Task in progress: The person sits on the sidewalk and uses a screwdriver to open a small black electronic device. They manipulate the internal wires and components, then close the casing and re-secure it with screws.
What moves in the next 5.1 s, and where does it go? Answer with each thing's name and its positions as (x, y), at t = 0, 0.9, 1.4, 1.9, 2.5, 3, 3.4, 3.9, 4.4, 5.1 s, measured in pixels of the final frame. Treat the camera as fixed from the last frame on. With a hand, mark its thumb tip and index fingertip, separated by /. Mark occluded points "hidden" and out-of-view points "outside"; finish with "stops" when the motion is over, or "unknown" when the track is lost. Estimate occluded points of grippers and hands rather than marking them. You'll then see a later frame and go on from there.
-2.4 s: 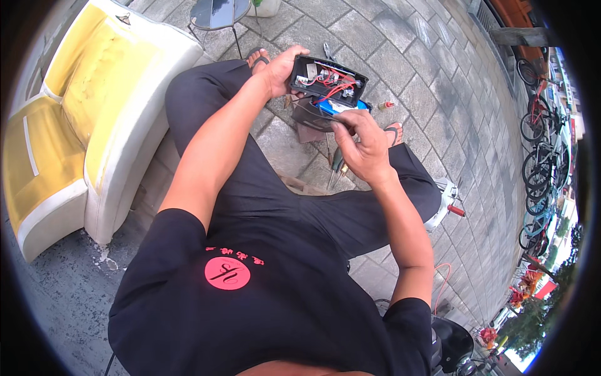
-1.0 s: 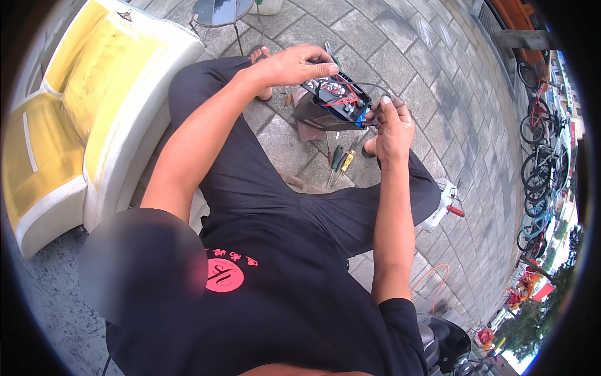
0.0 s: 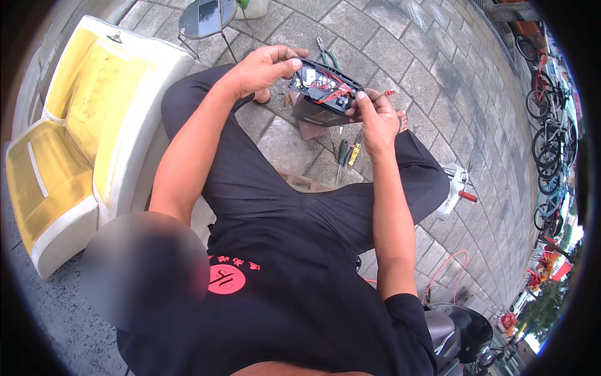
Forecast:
thin black rubber gasket loop: (329, 92) (327, 91) (325, 89) (328, 97) (321, 99) (323, 97) (319, 104) stops
left hand: (299, 64)/(301, 67) (305, 76)/(304, 74) (302, 78)/(301, 77) (300, 94)/(305, 80) (295, 96)/(311, 77) (312, 86)/(306, 56) (304, 92)/(313, 58) (299, 94)/(313, 56) (305, 96)/(313, 56) (307, 92)/(313, 54)
right hand: (361, 93)/(357, 92) (351, 102)/(351, 94) (346, 107)/(340, 95) (355, 111)/(356, 107) (322, 117)/(320, 121) (329, 119)/(331, 117) (328, 122)/(329, 112) (338, 117)/(342, 112) (336, 118)/(341, 113) (340, 114)/(341, 113)

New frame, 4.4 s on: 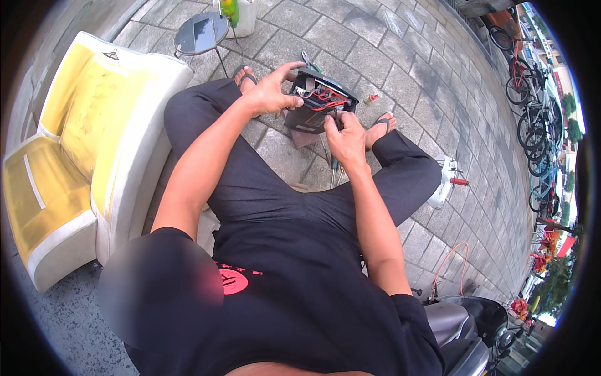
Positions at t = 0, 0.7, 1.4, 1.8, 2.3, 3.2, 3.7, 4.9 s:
thin black rubber gasket loop: (315, 108) (314, 109) (322, 98) (319, 96) (318, 93) (319, 90) (320, 89) (324, 88)
left hand: (299, 102)/(303, 65) (300, 97)/(304, 63) (307, 78)/(303, 68) (298, 69)/(285, 76) (294, 77)/(285, 77) (294, 75)/(290, 68) (290, 74)/(288, 70) (288, 81)/(292, 72)
right hand: (328, 119)/(332, 115) (332, 116)/(332, 116) (344, 101)/(347, 116) (343, 108)/(347, 115) (345, 102)/(345, 107) (349, 99)/(352, 96) (351, 101)/(353, 93) (355, 107)/(361, 100)

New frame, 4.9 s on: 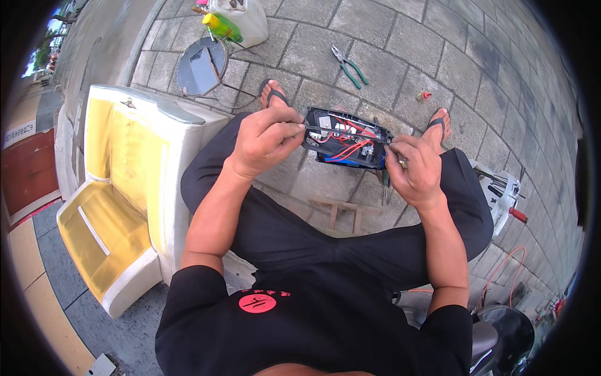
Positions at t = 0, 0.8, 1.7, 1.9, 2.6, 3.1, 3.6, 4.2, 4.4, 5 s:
left hand: (301, 129)/(297, 127) (299, 129)/(296, 128) (298, 126)/(292, 127) (297, 123)/(289, 123) (294, 124)/(286, 122) (298, 126)/(288, 126) (294, 120)/(285, 119) (301, 112)/(297, 107) (303, 108)/(301, 103) (315, 106)/(314, 102)
right hand: (391, 150)/(396, 146) (391, 149)/(396, 147) (385, 157)/(388, 151) (384, 163)/(385, 155) (382, 163)/(385, 154) (384, 156)/(387, 151) (378, 159)/(382, 151) (383, 133)/(386, 131) (383, 130)/(385, 129) (388, 134)/(388, 131)

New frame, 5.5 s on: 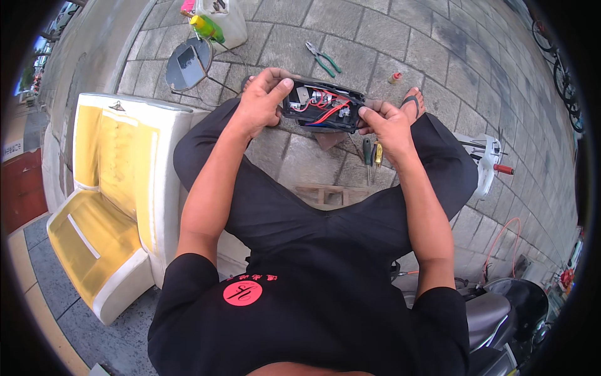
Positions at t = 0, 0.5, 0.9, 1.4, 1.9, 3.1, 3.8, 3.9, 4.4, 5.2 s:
black battery case lid with red wires and indicator: (323, 103) (326, 103) (325, 104) (324, 104) (323, 106) (326, 107) (326, 108) (326, 109) (329, 110) (330, 113)
left hand: (290, 81)/(290, 80) (289, 82)/(290, 77) (285, 85)/(286, 80) (286, 87)/(286, 81) (283, 89)/(282, 83) (310, 104)/(300, 82) (316, 113)/(311, 98) (320, 117)/(314, 96) (327, 120)/(322, 94) (327, 124)/(322, 102)
right hand: (361, 108)/(359, 107) (365, 100)/(364, 98) (364, 102)/(364, 99) (363, 102)/(365, 100) (364, 103)/(362, 105) (363, 109)/(364, 96) (363, 121)/(365, 106) (362, 123)/(365, 108) (363, 128)/(367, 109) (352, 132)/(364, 97)

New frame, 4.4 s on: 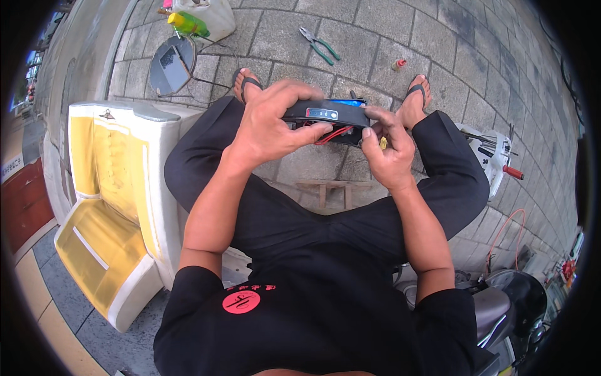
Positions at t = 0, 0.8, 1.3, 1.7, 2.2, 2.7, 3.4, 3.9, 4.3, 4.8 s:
left hand: (324, 129)/(316, 99) (323, 133)/(316, 110) (323, 136)/(318, 115) (325, 135)/(318, 110) (322, 135)/(315, 107) (317, 134)/(313, 108) (323, 134)/(314, 109) stops
right hand: (364, 133)/(369, 112) (352, 140)/(365, 99) (348, 140)/(356, 110) (345, 141)/(349, 107) (347, 139)/(348, 107) (353, 139)/(352, 106) (351, 143)/(352, 108) (348, 139)/(350, 106) (355, 140)/(355, 108) (363, 142)/(360, 107)

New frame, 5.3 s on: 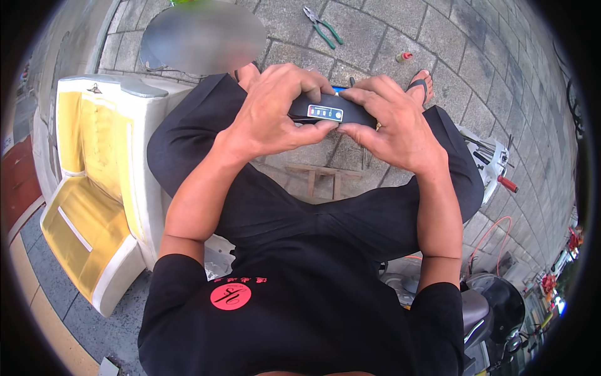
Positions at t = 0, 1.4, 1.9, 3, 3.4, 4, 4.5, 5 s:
left hand: (324, 121)/(312, 96) (313, 121)/(298, 96) (304, 120)/(285, 97) (292, 116)/(271, 96) (285, 118)/(272, 91) (287, 115)/(270, 87) (301, 119)/(287, 89) (305, 121)/(289, 88)
right hand: (350, 133)/(349, 95) (366, 133)/(367, 99) stops

